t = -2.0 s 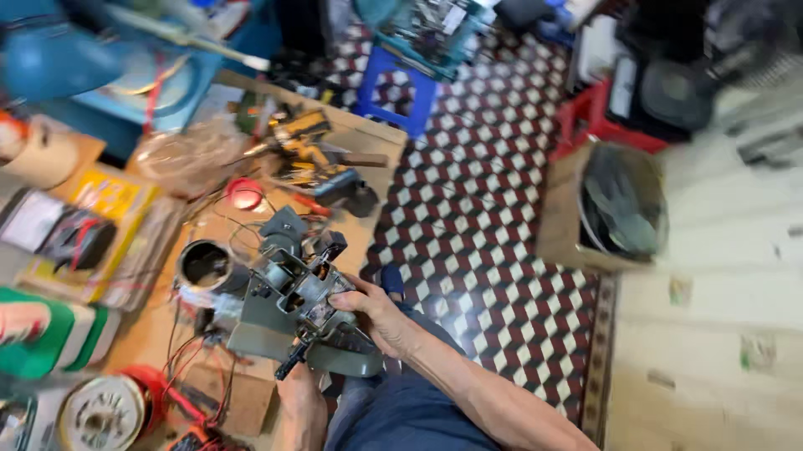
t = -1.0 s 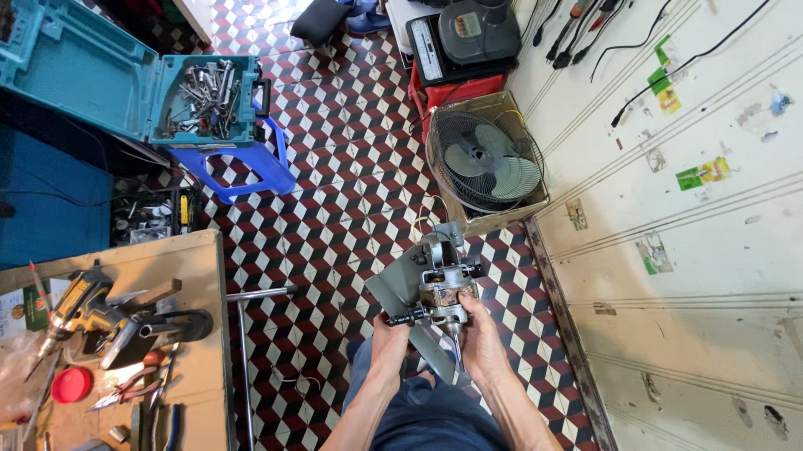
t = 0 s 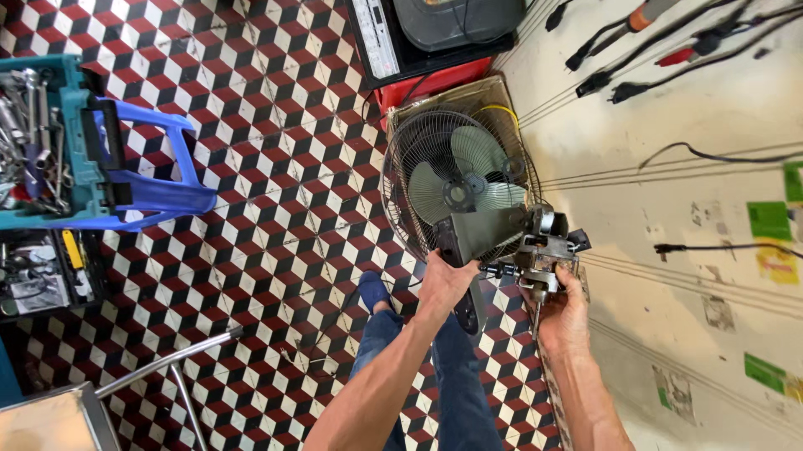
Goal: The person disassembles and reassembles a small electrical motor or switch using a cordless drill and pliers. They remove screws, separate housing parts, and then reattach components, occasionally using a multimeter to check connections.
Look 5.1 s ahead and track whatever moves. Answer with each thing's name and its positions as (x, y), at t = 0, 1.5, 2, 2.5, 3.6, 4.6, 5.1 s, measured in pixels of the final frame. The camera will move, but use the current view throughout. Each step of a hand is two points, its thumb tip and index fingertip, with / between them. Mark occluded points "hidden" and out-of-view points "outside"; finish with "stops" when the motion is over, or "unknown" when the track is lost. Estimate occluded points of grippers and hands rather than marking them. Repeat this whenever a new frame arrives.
fan motor with grey mount: (508, 248) (491, 243) (465, 243) stops
left hand: (480, 264)/(435, 250) (490, 255)/(451, 226) (422, 227)/(468, 234) (247, 393)/(263, 378) outside outside outside
right hand: (564, 271)/(552, 266) (535, 267)/(523, 269) (537, 263)/(510, 260) (347, 337)/(331, 336) outside outside outside

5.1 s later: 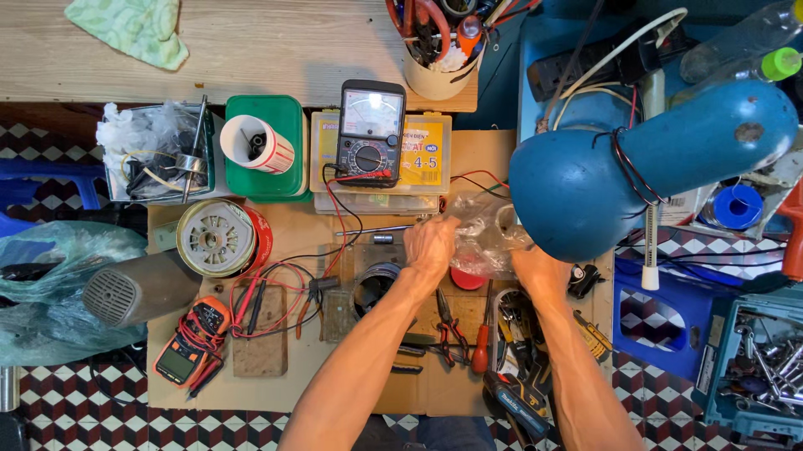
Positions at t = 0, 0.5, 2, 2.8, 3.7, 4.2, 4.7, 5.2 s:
clear plastic bag: (484, 236) (470, 231) (543, 328) (553, 375) (638, 414) (580, 393) (558, 393) (460, 395)
left hand: (448, 237)/(455, 224) (472, 218)/(470, 223) (408, 416)/(418, 367) (530, 418)/(538, 405) outside outside/(586, 429) (568, 439)/(572, 436) outside/(444, 432)
right hand: (517, 240)/(532, 225) (480, 254)/(476, 245) (479, 335)/(494, 313) (553, 445)/(561, 426) outside/(633, 445) outside/(630, 443) outside outside/(459, 420)

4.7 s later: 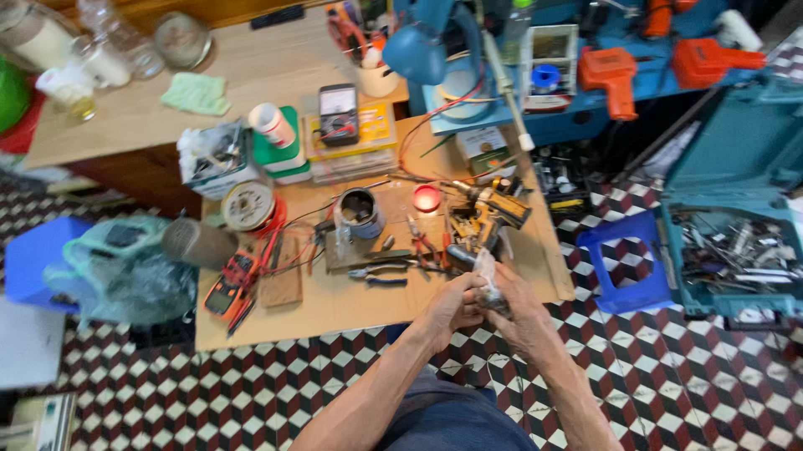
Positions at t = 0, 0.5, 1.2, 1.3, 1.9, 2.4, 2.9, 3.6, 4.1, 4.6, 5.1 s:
clear plastic bag: (487, 281) (388, 289) (199, 297) (147, 324) (78, 323) (144, 299) (132, 312) (86, 316) (50, 332) (173, 288) hidden
green plastic bag with dark contents: (125, 269) (125, 269) (125, 269) (125, 269) (111, 271) (111, 272) (141, 278) (108, 275) (126, 272) (130, 280) (127, 279)
left hand: (478, 277)/(489, 288) (375, 302)/(382, 282) (191, 300)/(195, 296) (141, 327)/(149, 328) (74, 322)/(80, 329) (139, 296)/(141, 306) (107, 307)/(116, 321) (73, 314)/(82, 321) (42, 331)/(50, 341) (174, 288)/(172, 286) (176, 290)/(178, 283)
right hand: (485, 315)/(491, 273) (399, 286)/(394, 274) (209, 279)/(219, 262) (158, 287)/(159, 272) (153, 293)/(151, 293) (142, 297)/(158, 294) (162, 292)/(169, 291) (137, 301)/(147, 295) (154, 305)/(172, 296) (167, 293)/(170, 294) (154, 290)/(146, 286)

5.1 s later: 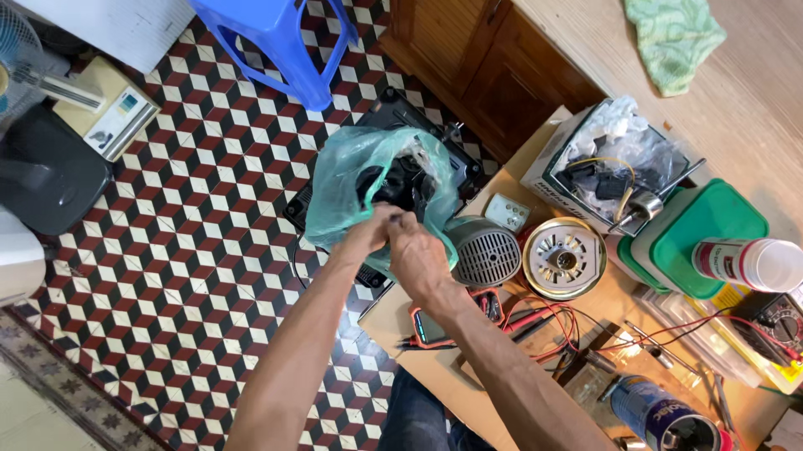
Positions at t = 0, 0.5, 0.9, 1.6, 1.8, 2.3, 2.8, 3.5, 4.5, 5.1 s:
green plastic bag with dark contents: (380, 194) (391, 195) (399, 193) (414, 203) stops
white tissue: hidden hidden hidden (661, 184) (638, 316) outside outside outside outside outside
left hand: (396, 226)/(400, 209) (369, 202)/(360, 191) (363, 219)/(347, 207) (559, 245)/(556, 223) (660, 308)/(670, 299) (628, 444)/(612, 431) outside outside outside outside
right hand: (400, 254)/(395, 236) (409, 244)/(411, 225) (440, 238)/(430, 221) (658, 208)/(670, 196) (642, 328)/(651, 308) outside outside outside outside outside

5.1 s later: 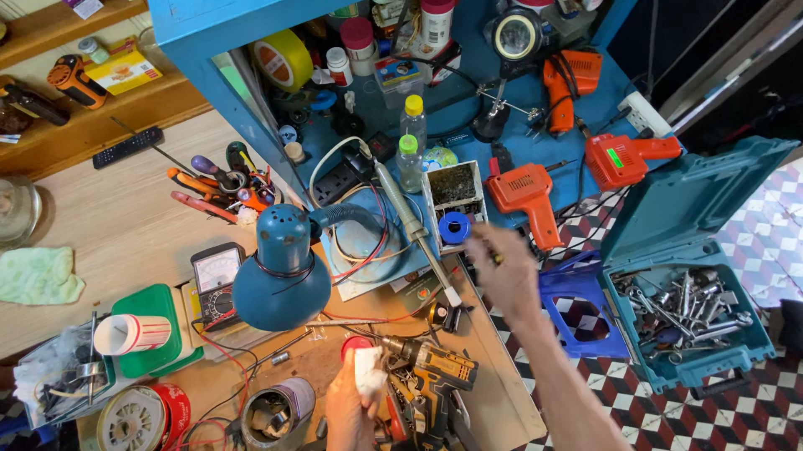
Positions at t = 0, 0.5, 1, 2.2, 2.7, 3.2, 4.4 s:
white tissue: (369, 372) (364, 421) outside outside outside hidden (246, 449)
black and red switch: (499, 159) (495, 176) (416, 326) outside outside outside (279, 403)
flat wooden block: outside outside outside outside outside outside (271, 398)
left hand: (350, 354)/(376, 356) (350, 391)/(370, 402) outside outside outside outside (253, 411)/(264, 413)
right hand: (473, 243)/(477, 227) (492, 166)/(521, 156) (414, 341)/(406, 327) outside outside outside (291, 395)/(322, 362)

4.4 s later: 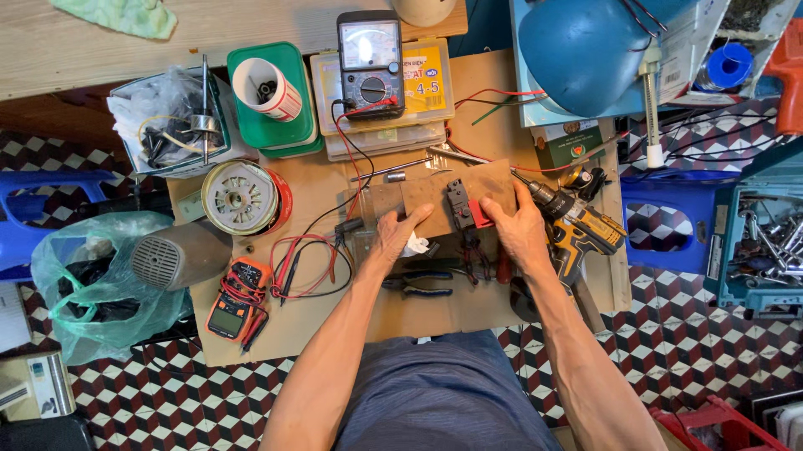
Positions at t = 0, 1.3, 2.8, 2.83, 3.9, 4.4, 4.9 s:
white tissue: (415, 243) (404, 206) stops
black and red switch: (465, 208) (476, 197) (465, 188) stops
flat wooden block: (445, 203) (489, 194) stops
yellow and black cordless drill: (583, 228) (592, 221) (588, 226) (587, 226) (595, 231) (712, 312) (629, 277)
left hand: (426, 211)/(413, 218) (475, 191)/(466, 162) (455, 185)/(460, 164) (455, 185)/(459, 163) (455, 190)/(459, 172) (468, 204)/(464, 186) (473, 210)/(467, 191)
right hand: (485, 202)/(505, 181) (566, 240)/(573, 242) (557, 250)/(573, 250) (557, 250)/(573, 250) (563, 255)/(576, 252) (643, 317)/(655, 290) (588, 288)/(593, 267)

